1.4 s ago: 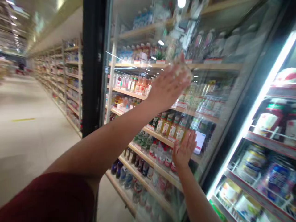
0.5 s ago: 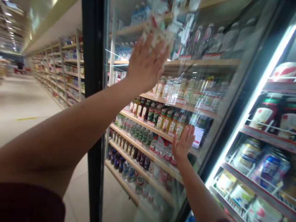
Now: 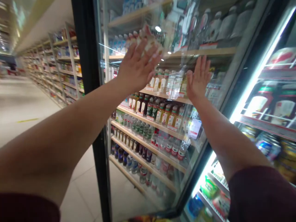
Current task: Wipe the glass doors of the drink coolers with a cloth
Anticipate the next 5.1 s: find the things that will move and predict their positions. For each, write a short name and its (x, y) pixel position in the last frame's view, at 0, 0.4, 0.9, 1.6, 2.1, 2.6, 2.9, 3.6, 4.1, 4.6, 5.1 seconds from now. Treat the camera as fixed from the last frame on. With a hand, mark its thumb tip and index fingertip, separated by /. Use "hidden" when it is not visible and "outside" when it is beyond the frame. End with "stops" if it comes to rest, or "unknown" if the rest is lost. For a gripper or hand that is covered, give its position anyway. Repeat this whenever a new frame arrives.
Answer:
patterned cleaning cloth: (149, 44) (174, 88) (163, 107) (143, 123) (120, 159) (123, 135) (163, 127) (141, 36) (153, 5) (125, 2) (136, 47)
black-framed glass cooler door: (160, 102) (162, 102) (163, 104) (164, 113) (166, 114) (171, 115) (169, 115) (171, 118) (166, 115) (166, 116) (171, 113)
left hand: (154, 73)/(161, 55) (171, 99)/(179, 90) (162, 119)/(171, 109) (148, 135)/(153, 123) (135, 165)/(132, 152) (140, 144)/(135, 133) (164, 138)/(174, 129) (166, 59)/(147, 33) (165, 30)/outside (147, 26)/outside (156, 71)/(144, 49)
right hand: (192, 71)/(201, 58) (191, 75)/(197, 61) (191, 84)/(195, 67) (196, 98)/(198, 85) (197, 100)/(202, 85) (197, 101)/(200, 86) (197, 101)/(199, 86) stops

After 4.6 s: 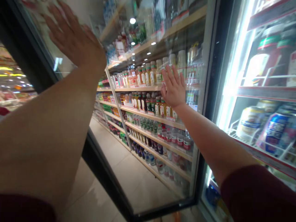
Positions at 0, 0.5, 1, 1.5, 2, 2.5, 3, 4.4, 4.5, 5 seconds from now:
patterned cleaning cloth: (53, 18) (68, 55) (82, 103) (106, 136) (98, 126) (111, 94) (133, 125) (142, 139) (140, 149) (143, 156)
left hand: (85, 29)/(56, 5) (101, 69)/(84, 53) (108, 114)/(94, 100) (124, 140)/(114, 131) (118, 132)/(107, 122) (128, 104)/(120, 92) (138, 134)/(141, 126) (145, 145)/(149, 137) (144, 154)/(152, 149) (144, 158)/(151, 153)
right hand: (165, 85)/(161, 69) (165, 86)/(162, 70) (164, 86)/(161, 70) (165, 86)/(163, 70) (164, 86)/(162, 70) (164, 85)/(161, 71) (158, 104)/(161, 91) (161, 106)/(163, 92) stops

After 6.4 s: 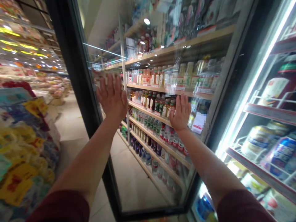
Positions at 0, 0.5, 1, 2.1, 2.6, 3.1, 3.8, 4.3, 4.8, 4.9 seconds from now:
patterned cleaning cloth: (107, 80) (119, 72) (113, 74) (126, 87) (126, 98) (169, 119) (177, 126) (188, 119) (172, 87) (155, 92)
black-framed glass cooler door: (150, 105) (152, 106) (153, 107) (150, 103) (148, 104) (142, 107) (139, 109) (137, 110) (141, 109) (143, 110)
left hand: (127, 93)/(119, 78) (137, 90)/(133, 71) (133, 92)/(127, 74) (133, 99)/(132, 84) (117, 114)/(107, 99) (126, 134)/(115, 124) (132, 145)/(130, 136) (130, 137)/(130, 125) (136, 105)/(135, 84) (135, 97)/(135, 77)
right hand: (173, 109)/(177, 96) (173, 108)/(176, 96) (173, 108)/(176, 97) (169, 107)/(173, 95) (118, 112)/(118, 101) (162, 130)/(161, 120) (170, 136)/(172, 125) (177, 132)/(184, 120) (165, 103)/(166, 87) (157, 105)/(153, 90)

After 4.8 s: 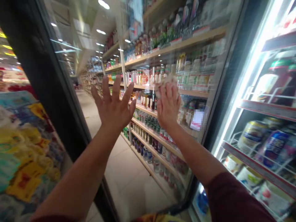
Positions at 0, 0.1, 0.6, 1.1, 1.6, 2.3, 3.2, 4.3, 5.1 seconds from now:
patterned cleaning cloth: (167, 86) (152, 91) (174, 50) (183, 32) (197, 97) (159, 146) (161, 157) (174, 106) (163, 62)
black-framed glass cooler door: (139, 108) (141, 108) (143, 106) (143, 106) (138, 106) (135, 107) (133, 106) (133, 105) (136, 106)
left hand: (134, 104)/(133, 85) (133, 97)/(132, 78) (137, 68)/(132, 49) (141, 69)/(136, 44) (141, 119)/(141, 103) (137, 154)/(140, 145) (133, 171)/(135, 162) (134, 139)/(135, 129) (127, 99)/(128, 81)
right hand: (161, 102)/(162, 87) (153, 104)/(149, 90) (170, 68)/(170, 51) (176, 47)/(176, 33) (186, 104)/(193, 92) (156, 153)/(152, 146) (157, 161)/(155, 152) (165, 121)/(167, 108) (157, 83)/(156, 68)

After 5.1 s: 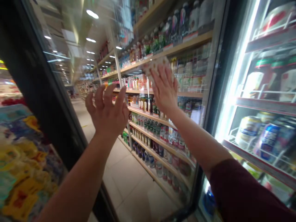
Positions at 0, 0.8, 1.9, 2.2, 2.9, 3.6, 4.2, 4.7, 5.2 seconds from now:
patterned cleaning cloth: (157, 68) (170, 18) (172, 94) (180, 94) (161, 142) (184, 120) (183, 121) (175, 120) (164, 119)
black-framed glass cooler door: (134, 111) (134, 108) (133, 108) (133, 110) (136, 109) (141, 109) (143, 109) (142, 108) (139, 109)
left hand: (125, 105)/(125, 88) (128, 95)/(117, 72) (138, 115)/(132, 96) (140, 129)/(138, 115) (138, 131)/(137, 119) (138, 127)/(136, 116) (138, 128)/(137, 116) (139, 129)/(138, 117) (137, 130)/(137, 118)
right hand: (153, 87)/(152, 73) (161, 38)/(165, 22) (165, 103)/(165, 90) (170, 106)/(172, 93) (160, 147)/(153, 141) (177, 129)/(177, 119) (177, 130)/(179, 120) (168, 131)/(170, 120) (157, 130)/(161, 118)

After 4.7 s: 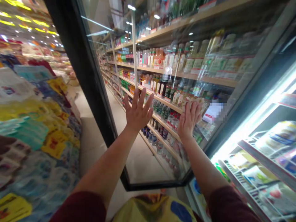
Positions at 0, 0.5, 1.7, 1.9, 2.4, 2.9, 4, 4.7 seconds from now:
patterned cleaning cloth: (194, 107) (182, 103) (178, 124) (206, 104) (205, 109) (188, 85) (207, 25) outside
black-framed glass cooler door: (160, 86) (155, 87) (162, 89) (167, 91) (172, 93) (174, 94) (170, 85) (170, 82)
left hand: (153, 108)/(154, 95) (150, 110)/(153, 96) (149, 110)/(154, 97) (149, 110)/(154, 97) (143, 121)/(144, 110) (133, 126)/(128, 115) (136, 131)/(132, 119) (137, 126)/(132, 115)
right hand: (183, 117)/(188, 105) (172, 114)/(179, 101) (172, 130)/(171, 121) (193, 113)/(202, 101) (191, 118)/(199, 107) (175, 99)/(180, 81) (189, 52)/(199, 23) (193, 31)/(208, 2)

